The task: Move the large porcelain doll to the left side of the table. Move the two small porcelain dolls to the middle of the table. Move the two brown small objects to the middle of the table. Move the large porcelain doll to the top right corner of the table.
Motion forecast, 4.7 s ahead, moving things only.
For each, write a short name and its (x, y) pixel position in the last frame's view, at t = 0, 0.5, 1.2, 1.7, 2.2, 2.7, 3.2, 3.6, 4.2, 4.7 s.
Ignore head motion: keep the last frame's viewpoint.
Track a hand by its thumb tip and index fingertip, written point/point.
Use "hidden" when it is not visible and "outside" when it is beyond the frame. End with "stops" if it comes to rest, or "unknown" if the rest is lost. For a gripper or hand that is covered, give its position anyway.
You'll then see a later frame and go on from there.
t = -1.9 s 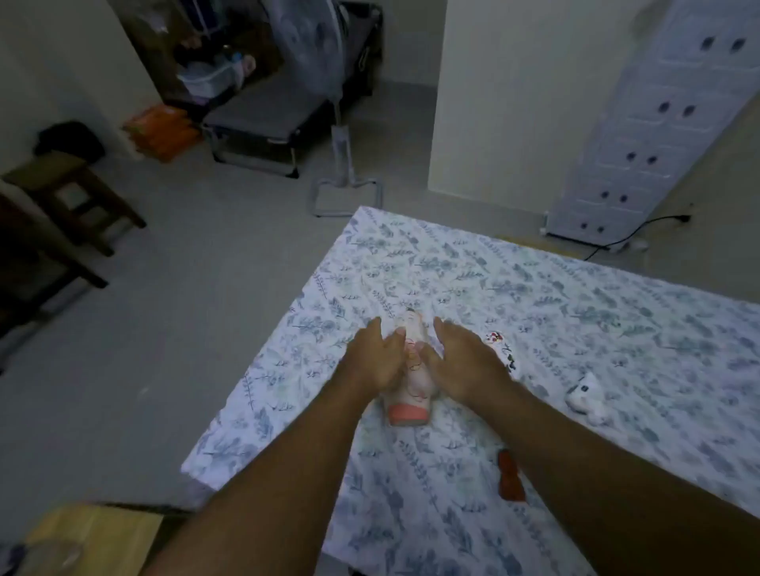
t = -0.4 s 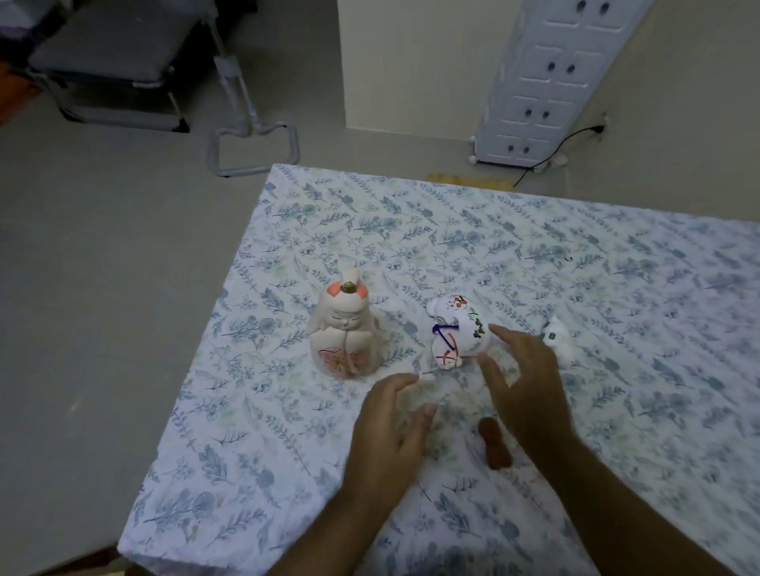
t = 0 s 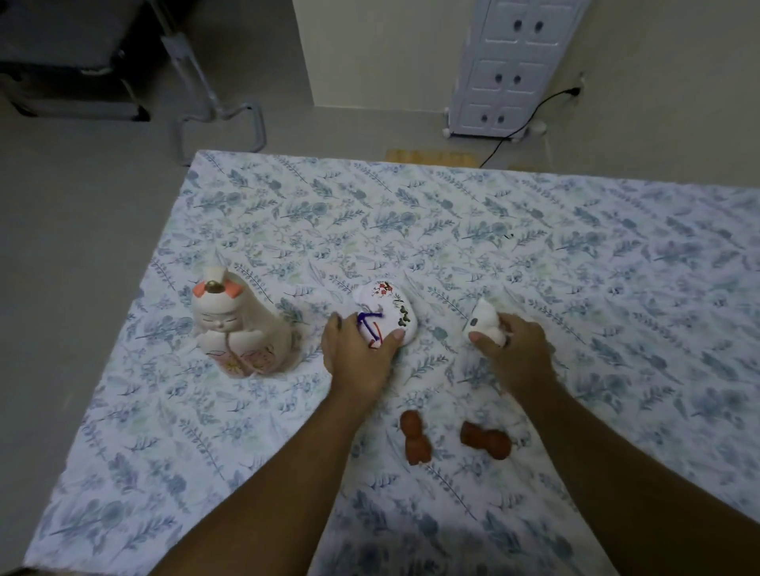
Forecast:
white porcelain figurine with purple ribbon: (384, 315) (439, 301) stops
small brown wooden figure: (414, 437) (414, 437) (413, 428) (429, 426) (453, 422) stops
small brown wooden figure: (486, 441) (486, 441) (487, 439) (507, 432) (501, 419) (498, 418) (500, 413) (494, 418) stops
left hand: (401, 331)/(369, 319) (448, 325)/(435, 297) (438, 427)/(407, 415) (451, 441)/(433, 422) (474, 436)/(465, 416) (462, 436)/(465, 420) (459, 438)/(461, 423) (455, 444)/(463, 427) (378, 438)/(356, 391) (210, 342)/(190, 302)
right hand: (471, 337)/(493, 321) (475, 329)/(487, 297) (476, 451)/(491, 414) (489, 436)/(496, 423) (474, 432)/(491, 409) (474, 434)/(482, 393) (479, 426)/(488, 393) (489, 435)/(490, 423) (409, 438)/(426, 378) (245, 375)/(210, 311)

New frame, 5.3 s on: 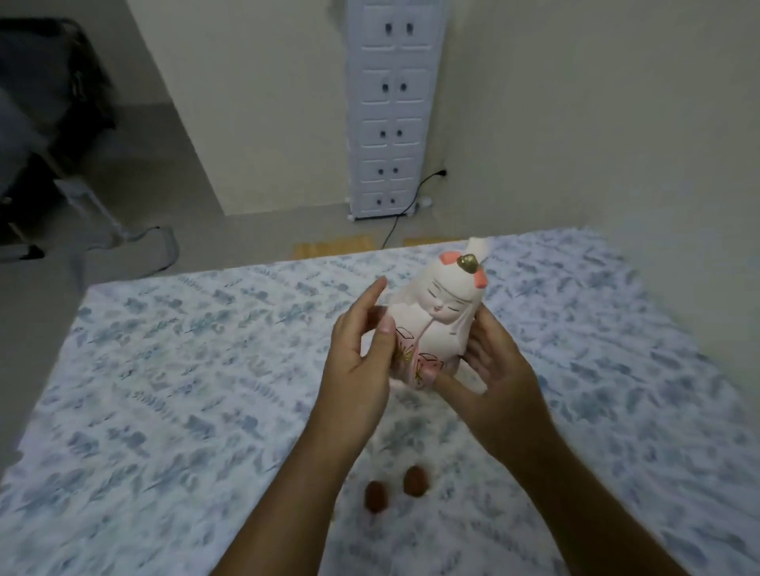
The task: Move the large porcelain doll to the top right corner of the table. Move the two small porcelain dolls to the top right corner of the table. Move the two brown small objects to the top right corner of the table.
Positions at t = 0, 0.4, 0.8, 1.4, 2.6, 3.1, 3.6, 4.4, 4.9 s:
large porcelain doll: (432, 318) (642, 270) (664, 249) (654, 255) stops
white porcelain figurine with purple ribbon: (342, 377) (342, 377) (342, 377) (342, 377) (421, 363) (625, 328) (660, 318) stops
tiny white porcelain figurine: (390, 382) (390, 382) (390, 382) (390, 382) (460, 378) (665, 355) (684, 355) (677, 360) (677, 360)
left hand: (385, 316)/(395, 285) (609, 259)/(617, 252) (636, 235)/(637, 233) (626, 241)/(615, 238) (437, 374)/(439, 356) (629, 341)/(631, 328) (669, 332)/(654, 310) (603, 353)/(576, 322) (431, 503)/(399, 447)
right hand: (421, 376)/(454, 295) (630, 288)/(655, 261) (648, 256)/(667, 244) (635, 279)/(671, 265) (441, 398)/(456, 365) (641, 355)/(667, 346) (657, 353)/(684, 350) (642, 377)/(687, 358) (452, 499)/(454, 441)

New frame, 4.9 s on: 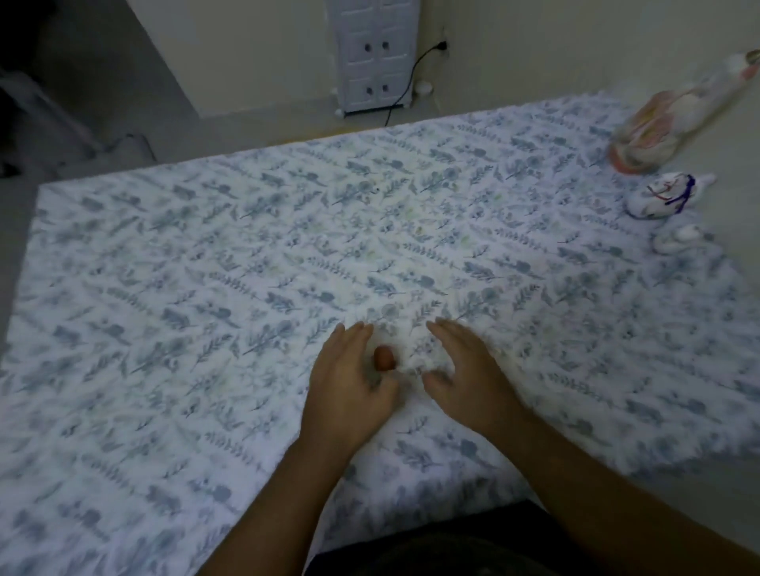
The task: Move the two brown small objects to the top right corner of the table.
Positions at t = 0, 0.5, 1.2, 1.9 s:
small brown wooden figure: (384, 359) (383, 354) (759, 274) (756, 281)
small brown wooden figure: hidden (435, 353) outside outside
left hand: (390, 373)/(365, 328) (388, 364)/(393, 349) (713, 292)/(723, 284) (710, 307)/(726, 283)
right hand: (419, 373)/(424, 322) (424, 367)/(425, 350) (727, 316)/(747, 316) (713, 328)/(733, 325)

